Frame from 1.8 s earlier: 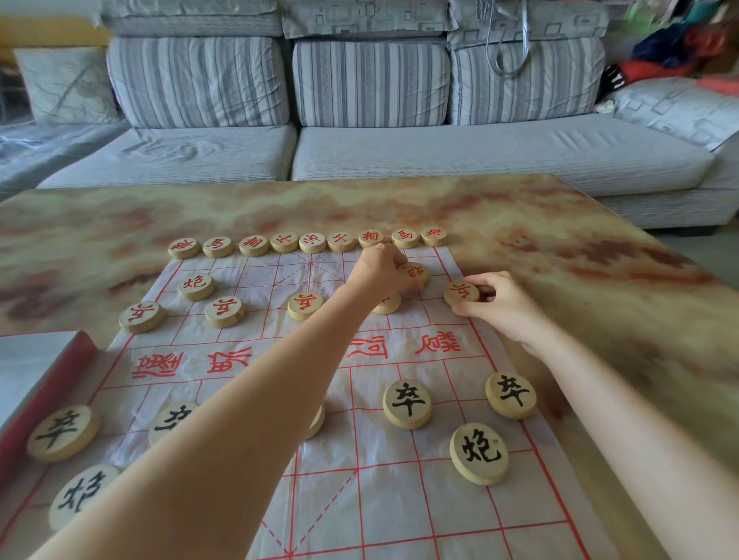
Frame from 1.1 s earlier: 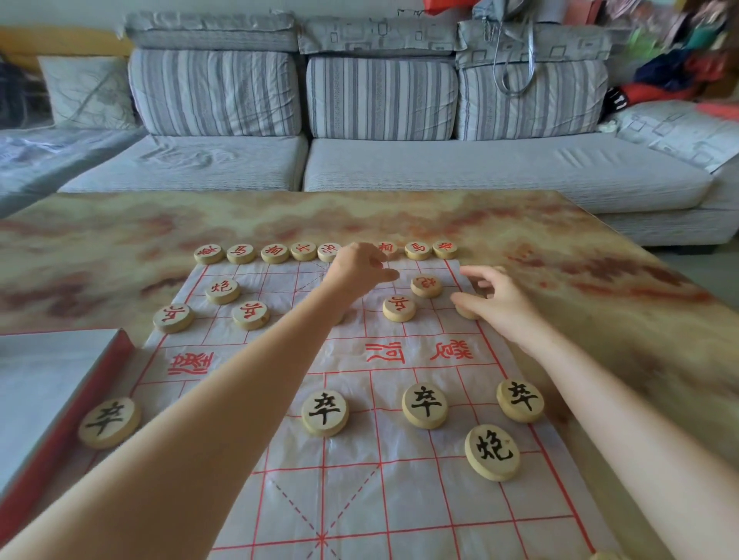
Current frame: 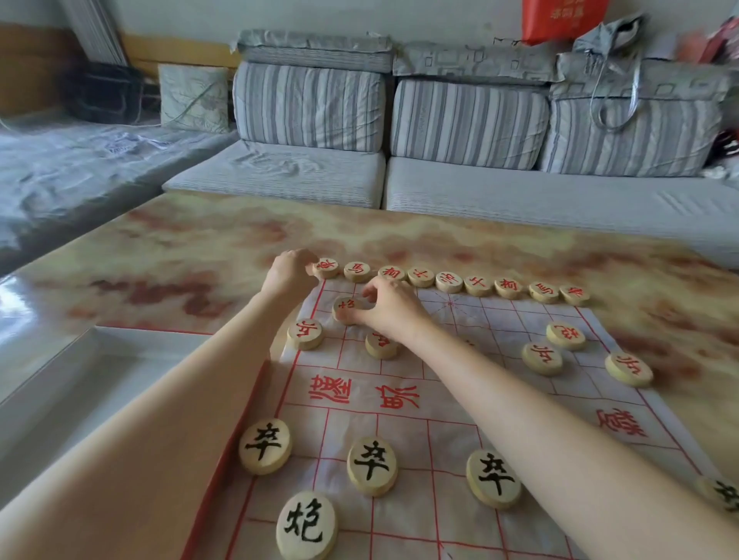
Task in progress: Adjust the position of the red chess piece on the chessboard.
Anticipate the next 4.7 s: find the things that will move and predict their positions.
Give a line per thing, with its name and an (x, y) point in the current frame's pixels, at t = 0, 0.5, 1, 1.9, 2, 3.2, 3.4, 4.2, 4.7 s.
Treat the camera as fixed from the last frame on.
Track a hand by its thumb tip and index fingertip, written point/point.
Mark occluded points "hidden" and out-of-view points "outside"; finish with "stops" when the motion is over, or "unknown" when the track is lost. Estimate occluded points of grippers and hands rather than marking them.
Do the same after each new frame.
left hand: (310, 280)/(316, 262) (337, 270)/(333, 248) (336, 270)/(324, 253) (330, 276)/(321, 253) (329, 276)/(321, 253) (329, 278)/(321, 254) (330, 277)/(321, 255) (355, 271)/(364, 242) (364, 280)/(360, 259)
right hand: (334, 311)/(362, 291) (329, 315)/(362, 294) (354, 317)/(348, 283) (335, 316)/(364, 292) (334, 319)/(362, 295) (339, 321)/(352, 292) (339, 320)/(352, 292) (395, 271)/(389, 258) (376, 278)/(389, 269)

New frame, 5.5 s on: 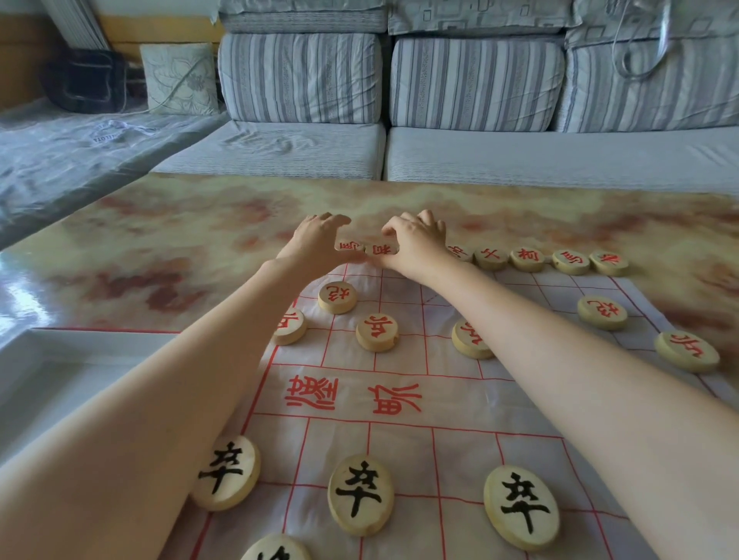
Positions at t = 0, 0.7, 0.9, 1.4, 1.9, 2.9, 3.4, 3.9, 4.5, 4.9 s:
left hand: (366, 257)/(350, 222) (367, 257)/(349, 236) (362, 260)/(355, 226) (362, 255)/(352, 236) (363, 254)/(351, 243) (363, 242)/(364, 222) (425, 253)/(430, 232) (434, 248)/(425, 237) (437, 254)/(421, 234) (434, 259)/(425, 235)
right hand: (360, 256)/(382, 232) (364, 257)/(376, 241) (364, 254)/(381, 234) (371, 255)/(382, 241) (375, 251)/(385, 240) (407, 235)/(414, 220) (441, 253)/(459, 243) (444, 256)/(453, 250) (441, 258)/(459, 241) (456, 255)/(451, 234)

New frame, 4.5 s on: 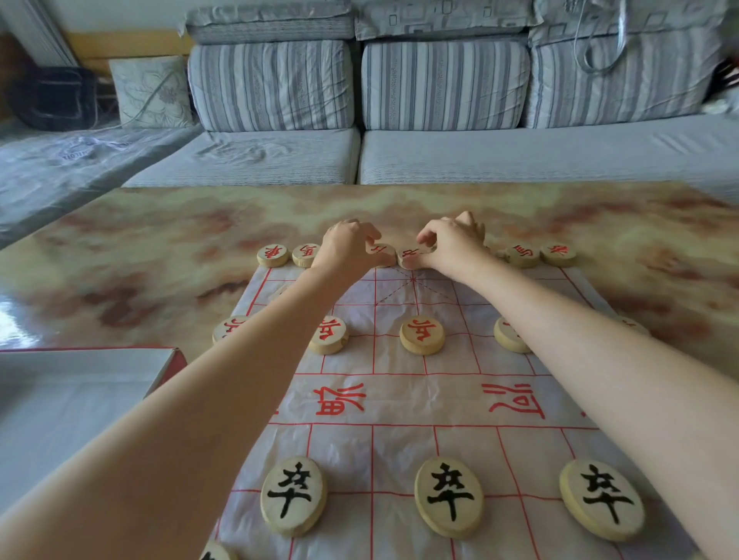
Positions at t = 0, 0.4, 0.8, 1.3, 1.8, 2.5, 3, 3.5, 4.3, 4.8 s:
left hand: (392, 255)/(377, 236) (389, 259)/(381, 237) (388, 260)/(378, 239) (386, 262)/(377, 240) (391, 256)/(380, 228) (419, 252)/(408, 235) (441, 249)/(433, 226) (452, 255)/(450, 249) (456, 256)/(447, 229) (454, 262)/(443, 232)
right hand: (394, 258)/(414, 241) (410, 254)/(406, 234) (396, 257)/(406, 247) (403, 248)/(406, 240) (411, 249)/(416, 230) (475, 249)/(469, 239) (481, 252)/(479, 238) (462, 256)/(479, 255) (466, 261)/(473, 232) (467, 263)/(469, 240)

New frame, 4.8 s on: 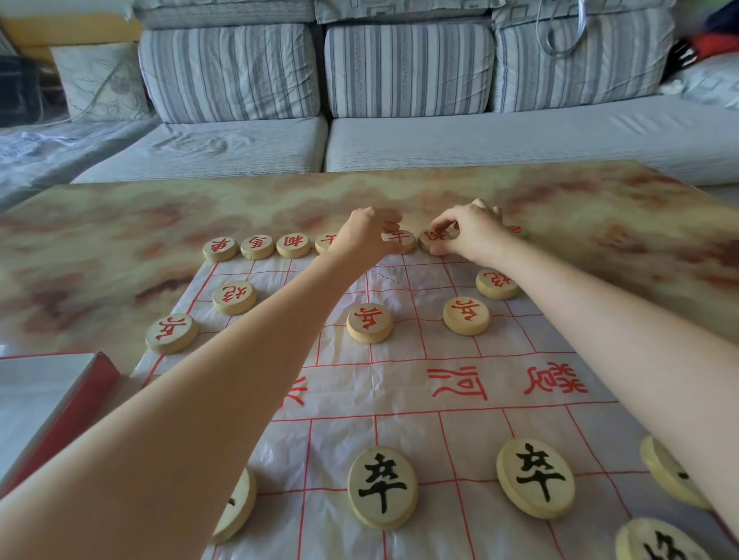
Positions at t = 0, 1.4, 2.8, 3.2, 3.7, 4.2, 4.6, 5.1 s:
left hand: (408, 248)/(398, 217) (407, 243)/(395, 208) (492, 243)/(483, 217) (490, 242)/(476, 216) (488, 244)/(481, 215) (487, 240)/(469, 213) (490, 243)/(469, 215) (491, 239)/(464, 211)
right hand: (421, 247)/(425, 224) (449, 233)/(457, 204) (505, 237)/(508, 219) (509, 242)/(506, 225) (505, 247)/(513, 217) (505, 244)/(511, 218) (503, 245)/(512, 220) (504, 233)/(516, 215)

